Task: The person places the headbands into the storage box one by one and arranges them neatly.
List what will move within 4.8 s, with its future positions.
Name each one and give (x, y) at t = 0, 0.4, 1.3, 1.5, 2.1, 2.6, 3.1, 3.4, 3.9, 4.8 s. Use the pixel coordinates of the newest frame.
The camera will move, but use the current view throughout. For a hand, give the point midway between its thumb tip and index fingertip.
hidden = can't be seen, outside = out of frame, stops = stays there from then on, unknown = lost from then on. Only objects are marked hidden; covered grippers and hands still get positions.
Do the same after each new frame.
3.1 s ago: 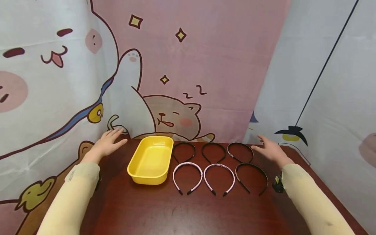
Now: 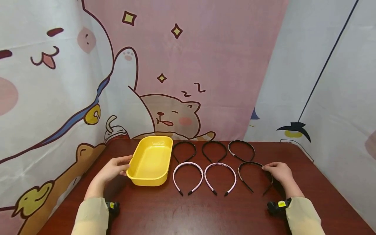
thin black headband: (254, 163) (254, 163) (252, 162) (252, 160) (251, 156) (249, 153) (245, 150) (242, 148) (235, 145) (219, 143)
right hand: (270, 168) (271, 169) (269, 168) (270, 167) (269, 164) (268, 161) (264, 157) (261, 155) (253, 153) (236, 151)

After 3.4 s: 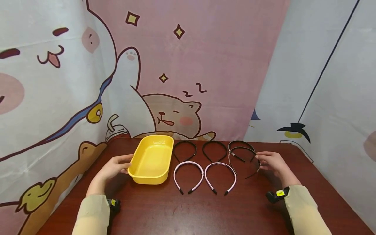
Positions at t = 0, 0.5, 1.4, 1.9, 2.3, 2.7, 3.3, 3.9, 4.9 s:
thin black headband: (242, 148) (235, 145) (219, 143) (212, 142) (208, 142) (204, 139) (197, 138) (188, 136) (175, 133)
right hand: (261, 155) (253, 153) (236, 150) (228, 148) (224, 148) (220, 146) (212, 143) (204, 141) (190, 137)

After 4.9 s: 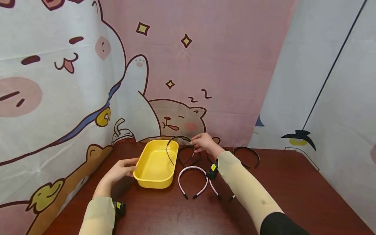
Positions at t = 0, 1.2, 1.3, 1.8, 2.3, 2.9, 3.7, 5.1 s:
thin black headband: (180, 137) (167, 138) (166, 138) (163, 140) (158, 141) (155, 145) (157, 147) (161, 157)
right hand: (195, 142) (182, 143) (181, 143) (178, 145) (173, 147) (169, 150) (170, 152) (173, 147)

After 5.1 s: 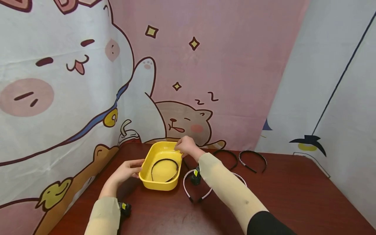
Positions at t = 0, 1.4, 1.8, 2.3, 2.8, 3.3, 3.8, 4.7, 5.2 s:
pink ridged headband: (239, 176) (239, 176) (239, 176) (239, 176) (237, 171) stops
right hand: (179, 149) (228, 162) (241, 166) (246, 172) (245, 177) stops

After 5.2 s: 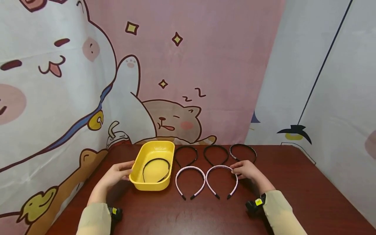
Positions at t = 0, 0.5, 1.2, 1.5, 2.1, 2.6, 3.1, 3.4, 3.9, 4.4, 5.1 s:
pink ridged headband: (222, 166) (222, 164) (221, 161) (221, 158) (222, 158) (221, 158) (218, 155) (217, 154) (213, 150) (207, 147) (200, 144)
right hand: (236, 170) (237, 169) (236, 166) (237, 164) (237, 163) (237, 163) (234, 161) (233, 159) (229, 156) (223, 153) (217, 151)

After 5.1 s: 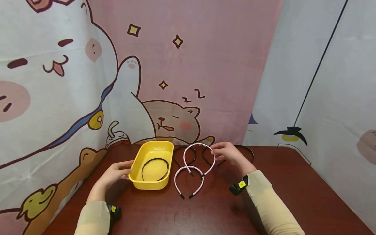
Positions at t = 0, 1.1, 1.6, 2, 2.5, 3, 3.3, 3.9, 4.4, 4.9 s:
pink ridged headband: (199, 144) (188, 141) (182, 139) (178, 139) (173, 136) (168, 138) (163, 138) (158, 140) (155, 141) (154, 144)
right hand: (215, 151) (205, 147) (199, 146) (194, 145) (189, 142) (183, 144) (180, 144) (175, 146) (171, 147) (171, 149)

